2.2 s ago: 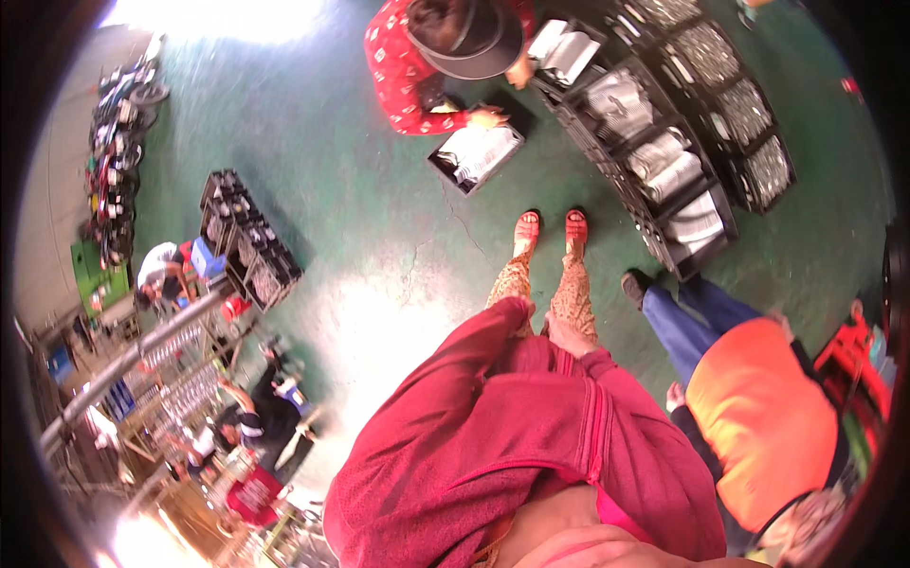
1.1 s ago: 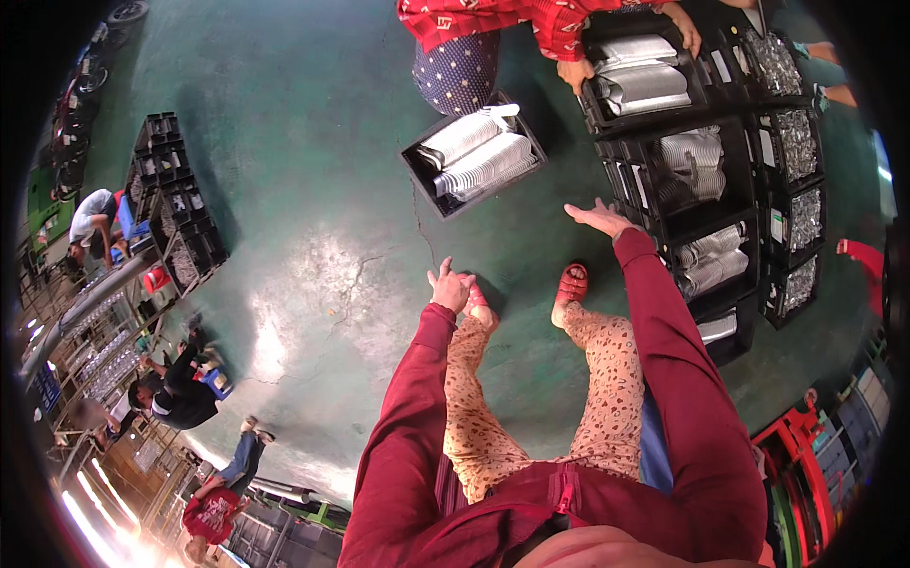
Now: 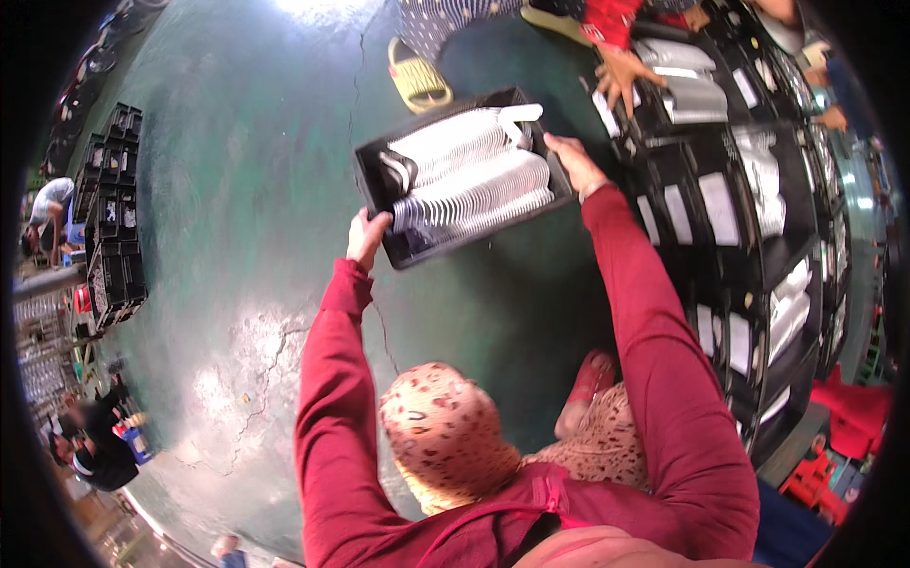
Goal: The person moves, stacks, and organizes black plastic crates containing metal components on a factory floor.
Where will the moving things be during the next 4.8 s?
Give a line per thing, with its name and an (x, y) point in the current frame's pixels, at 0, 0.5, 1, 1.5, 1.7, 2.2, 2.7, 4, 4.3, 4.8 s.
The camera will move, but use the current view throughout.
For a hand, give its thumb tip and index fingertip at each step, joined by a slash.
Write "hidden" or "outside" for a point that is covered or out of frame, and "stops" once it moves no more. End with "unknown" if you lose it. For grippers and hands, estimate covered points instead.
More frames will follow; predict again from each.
black plastic crate of metal parts: (464, 176) (424, 270) (405, 282) (433, 286) (435, 285) (442, 289) (454, 299) (458, 303) (467, 293) (323, 323)
left hand: (386, 218)/(382, 213) (330, 273)/(335, 277) (413, 309)/(405, 307) (412, 301)/(400, 296) (417, 295)/(403, 292) (418, 292)/(404, 287) (412, 292)/(392, 292) (390, 303)/(370, 298) (439, 292)/(420, 275) (271, 299)/(250, 293)
right hand: (547, 134)/(532, 144) (525, 266)/(514, 264) (462, 310)/(464, 290) (428, 345)/(431, 312) (428, 344)/(432, 320) (426, 335)/(414, 312) (427, 335)/(409, 316) (418, 335)/(402, 317) (428, 316)/(420, 310) (479, 286)/(473, 287)

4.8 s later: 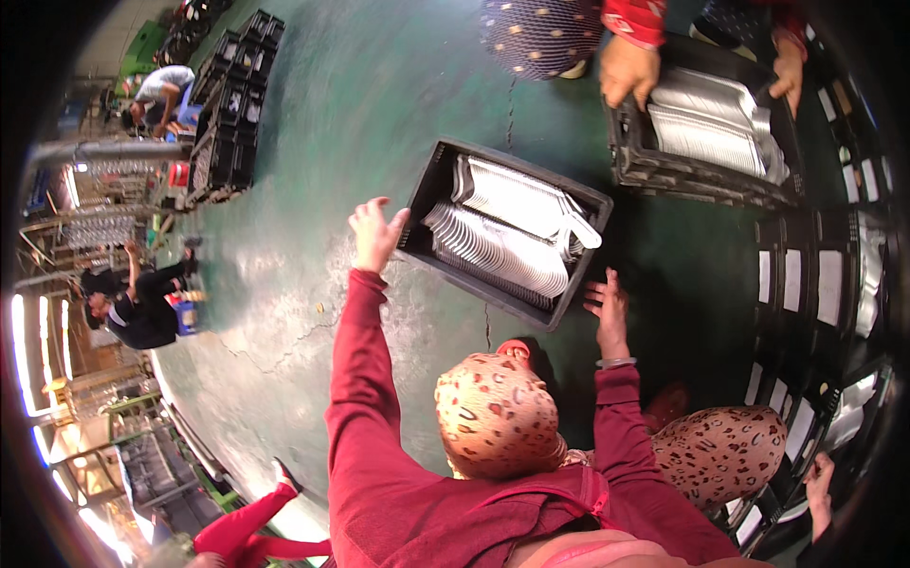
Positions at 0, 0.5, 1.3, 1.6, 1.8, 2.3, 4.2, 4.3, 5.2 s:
black plastic crate of metal parts: (503, 231) (503, 230) (418, 293) stops
left hand: (404, 212)/(384, 200) (421, 226)/(423, 227) (307, 309)/(304, 302) (355, 196)/(378, 161) (751, 170)/(758, 160) (711, 217)/(714, 204) (843, 210)/(832, 160) (843, 214)/(837, 167) (805, 204)/(808, 169)
right hand: (610, 271)/(600, 273) (575, 290)/(580, 272) (503, 301)/(500, 275) unknown

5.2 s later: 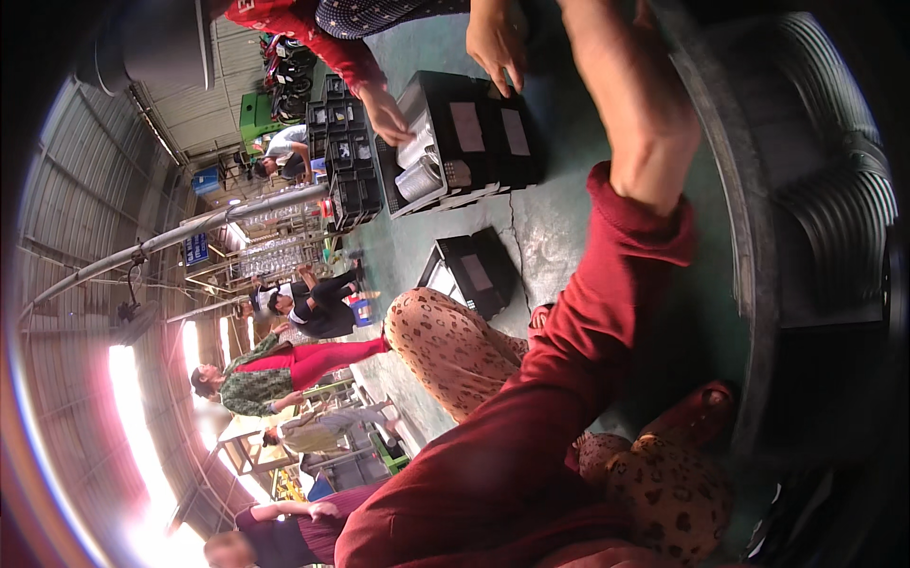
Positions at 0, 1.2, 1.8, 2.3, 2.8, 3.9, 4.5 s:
black plastic crate of metal parts: (431, 142) (426, 148) (444, 170) (467, 259) (602, 259) (559, 245) (524, 243)
left hand: (677, 60)/outside (387, 159)/(375, 151) (381, 190)/(396, 187) (424, 266)/(444, 259) (499, 276)/(502, 267) (480, 260)/(472, 243) (459, 186)/(511, 192)

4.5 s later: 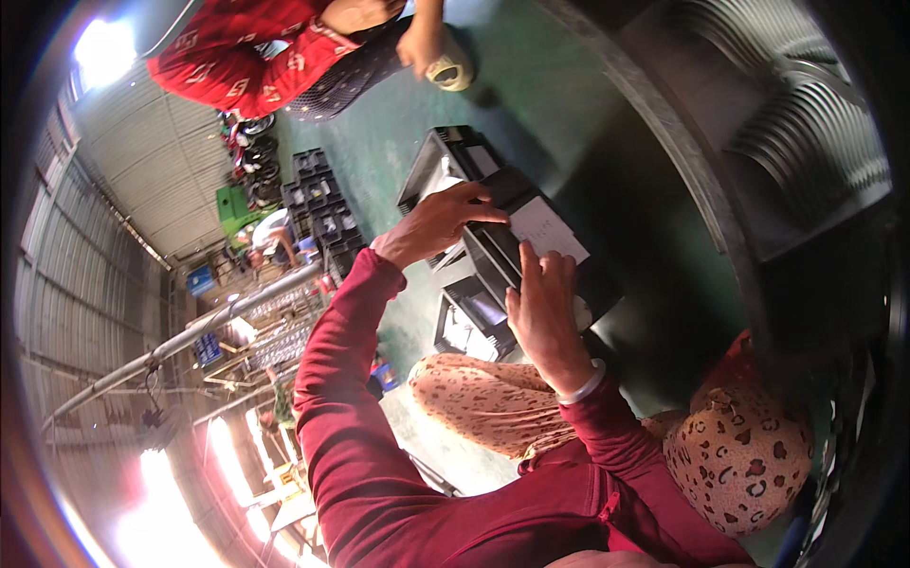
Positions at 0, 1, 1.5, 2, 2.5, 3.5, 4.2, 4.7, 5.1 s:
black plastic crate of metal parts: (473, 321) (473, 321) (473, 321) (473, 321) (473, 321) (473, 321) (473, 321) (508, 310) (501, 321)
black plastic crate of metal parts: (533, 263) (522, 267) (524, 268) (530, 268) (589, 231) (458, 352) (458, 347) (464, 350) (463, 357)
left hand: (456, 227)/(507, 217) (459, 223)/(501, 213) (465, 223)/(505, 210) (488, 197)/(513, 178) (544, 296)/(534, 283) (434, 385)/(441, 390) (431, 377)/(431, 380) (433, 379)/(433, 386) (427, 378)/(427, 380)
right hand: (519, 291)/(532, 244) (556, 241)/(528, 228) (559, 233)/(533, 224) (548, 238)/(551, 196) (643, 214)/(643, 193) (445, 353)/(453, 334) (447, 350)/(452, 322) (506, 353)/(502, 339) (499, 375)/(502, 353)

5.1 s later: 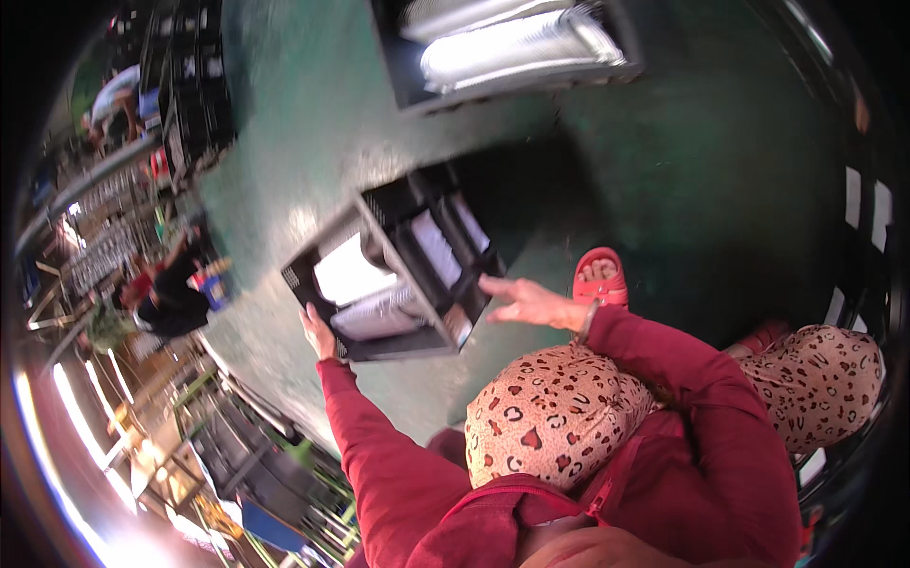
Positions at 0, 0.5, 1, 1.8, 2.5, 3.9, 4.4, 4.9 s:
black plastic crate of metal parts: (378, 275) (422, 258) stops
black plastic crate of metal parts: (505, 43) (480, 25) (554, 87) (546, 86) (667, 131) (334, 301) (338, 275) (317, 311)
left hand: (310, 307)/(303, 308) (368, 55)/(354, 46) (418, 43)/(397, 48) (416, 56)/(419, 59) (558, 128)/(552, 100) (269, 327)/(274, 333) (264, 327)/(250, 329) outside
right hand: (493, 318)/(482, 279) (591, 44)/(607, 40) (612, 191)/(653, 162) (614, 198)/(658, 159) (807, 193)/(801, 183) (373, 360)/(370, 332) (450, 264)/(462, 237) (783, 234)/(797, 184)

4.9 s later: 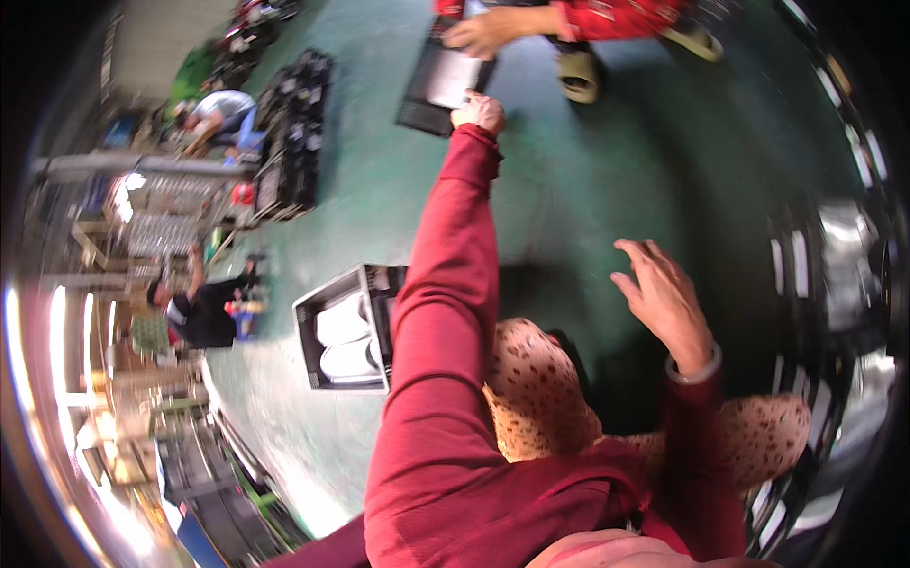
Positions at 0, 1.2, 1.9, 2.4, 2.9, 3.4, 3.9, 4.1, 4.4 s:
black plastic crate of metal parts: (839, 263) (847, 243) (831, 262) (757, 249) (633, 243) (635, 241) (633, 232) (634, 236) (636, 260)
left hand: (512, 114)/(493, 97) (850, 248)/(843, 247) (797, 307)/(776, 280) (675, 266)/(676, 246) (535, 246)/(541, 238) (683, 261)/(669, 253) (701, 251)/(687, 236) (685, 245)/(673, 238) (585, 222)/(596, 184)
right hand: (632, 277)/(640, 247) (882, 286)/(887, 269) unknown

